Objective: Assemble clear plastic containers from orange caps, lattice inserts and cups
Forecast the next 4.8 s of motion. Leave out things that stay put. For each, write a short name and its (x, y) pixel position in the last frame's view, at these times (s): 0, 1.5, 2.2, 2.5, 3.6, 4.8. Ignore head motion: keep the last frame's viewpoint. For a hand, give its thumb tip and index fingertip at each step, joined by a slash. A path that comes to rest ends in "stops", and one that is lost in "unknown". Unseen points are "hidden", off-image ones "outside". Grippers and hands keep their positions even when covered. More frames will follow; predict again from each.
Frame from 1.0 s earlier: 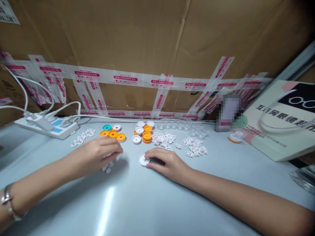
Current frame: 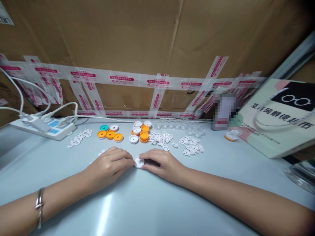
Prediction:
small white gear: hidden hidden (117, 153) (129, 158) (136, 162) (136, 162)
left hand: (128, 162)/(137, 166) (112, 146)/(115, 146) (112, 153)/(116, 156) (124, 157)/(127, 160) (130, 165)/(136, 167) (129, 165)/(137, 165)
right hand: (142, 168)/(138, 161) (143, 168)/(139, 168) (141, 171)/(143, 171) (141, 172)/(140, 170) (142, 172)/(138, 165) (142, 173)/(137, 164)

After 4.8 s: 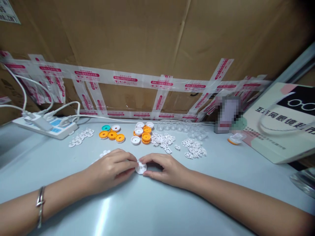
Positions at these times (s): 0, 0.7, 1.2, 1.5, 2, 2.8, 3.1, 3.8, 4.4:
white round cap base: (141, 168) (142, 168) (144, 166) (146, 162) (148, 152) (148, 153) (149, 154) stops
orange cap: (146, 136) (146, 136) (149, 137) (149, 135) (141, 143) (144, 147) (145, 150) (146, 153) (146, 154)
left hand: (132, 166)/(140, 167) (148, 141)/(149, 137) (147, 136)/(148, 137) (149, 138)/(147, 140) (140, 140)/(143, 135) (143, 148)/(147, 143) (143, 150)/(148, 146) (145, 155)/(149, 149) (145, 157)/(147, 151)
right hand: (145, 175)/(140, 166) (143, 183)/(142, 163) (147, 175)/(143, 162) (149, 174)/(144, 158) (149, 161)/(144, 147) (148, 159)/(143, 147) (148, 160)/(143, 150) (147, 163)/(144, 145) (147, 162)/(148, 148)

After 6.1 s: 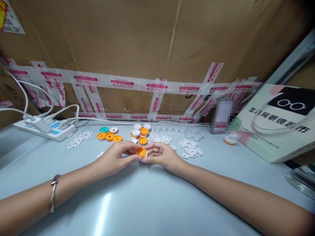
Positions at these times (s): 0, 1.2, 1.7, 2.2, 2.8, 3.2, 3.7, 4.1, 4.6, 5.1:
white round cap base: (145, 153) (145, 154) (145, 152) (145, 157) (144, 160) (145, 158) (145, 157) (146, 156) (145, 154) (145, 152)
orange cap: (141, 153) (142, 152) (129, 167) (131, 168) (131, 168) (131, 168) (131, 168) (131, 168) (131, 168) (135, 156)
left hand: (142, 156)/(144, 152) (143, 157)/(145, 152) (129, 169)/(134, 168) (139, 157)/(140, 157) (137, 159)/(138, 160) (140, 157)/(140, 159) (137, 161)/(141, 161) (141, 165)/(140, 163) (137, 158)/(142, 156) (132, 160)/(138, 156)
right hand: (142, 162)/(144, 151) (141, 164)/(144, 151) (144, 161)/(145, 147) (145, 167)/(144, 152) (144, 171)/(143, 156) (145, 169)/(143, 154) (145, 169)/(143, 154) (145, 167)/(145, 152) (145, 164)/(144, 150) (144, 161)/(143, 148)

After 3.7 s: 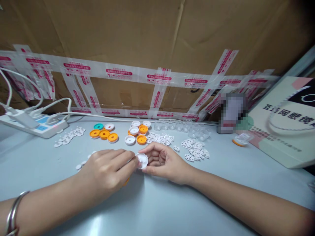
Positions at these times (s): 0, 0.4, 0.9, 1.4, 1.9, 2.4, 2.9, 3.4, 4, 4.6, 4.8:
white round cap base: (142, 161) (143, 159) (143, 156) (143, 154) (143, 155) (144, 157) (144, 157) (145, 159) (135, 175) (136, 183) (136, 185)
orange cap: (127, 181) (127, 181) (127, 181) (129, 158) (136, 151) (139, 155) (139, 156) (140, 158) (134, 170) (135, 177) (135, 179)
left hand: (132, 165)/(137, 165) (137, 170)/(136, 166) (132, 161)/(138, 158) (126, 163)/(134, 159) (132, 156)/(140, 148) (136, 159)/(143, 151) (136, 159)/(143, 153) (137, 162)/(144, 154) (132, 176)/(137, 174) unknown
right hand: (142, 175)/(141, 155) (143, 172)/(142, 154) (143, 169)/(142, 151) (141, 165)/(141, 148) (142, 165)/(141, 150) (141, 169)/(138, 153) (140, 168)/(145, 152) (140, 170)/(145, 154) (139, 189)/(144, 157) (181, 152)/(181, 146) (178, 153)/(180, 151)

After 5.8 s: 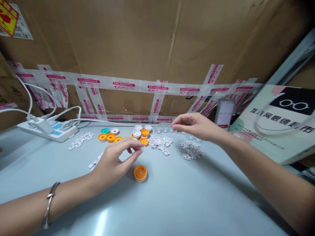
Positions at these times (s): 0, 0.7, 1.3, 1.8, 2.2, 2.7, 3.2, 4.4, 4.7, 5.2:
white lattice holder: (140, 149) (142, 149) (139, 150) (140, 151) (142, 148) (142, 151) (143, 150) (144, 152) stops
white lattice insert: hidden (181, 145) (149, 150) (146, 152) stops
right hand: (172, 131)/(172, 131) (179, 145)/(182, 143) (148, 151)/(148, 148) (147, 151)/(149, 151) (147, 152)/(149, 152) (146, 151)/(149, 151) (146, 153)/(148, 149) (147, 150)/(145, 150) (146, 155)/(148, 151) (148, 151)/(150, 149)

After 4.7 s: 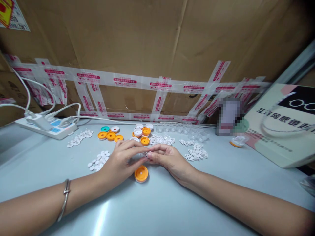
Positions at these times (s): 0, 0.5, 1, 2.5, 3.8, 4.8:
white lattice insert: hidden hidden hidden (166, 149) (152, 149) (154, 154)
left hand: (145, 156)/(151, 150) (144, 157)/(146, 150) (142, 154)/(146, 152) (141, 151)/(143, 154) (142, 150)/(142, 150) (144, 158)/(143, 157)
right hand: (148, 155)/(149, 151) (150, 150)/(151, 149) (150, 150)/(152, 150) (171, 152)/(170, 152) (149, 153)/(150, 146) (147, 163)/(155, 154)

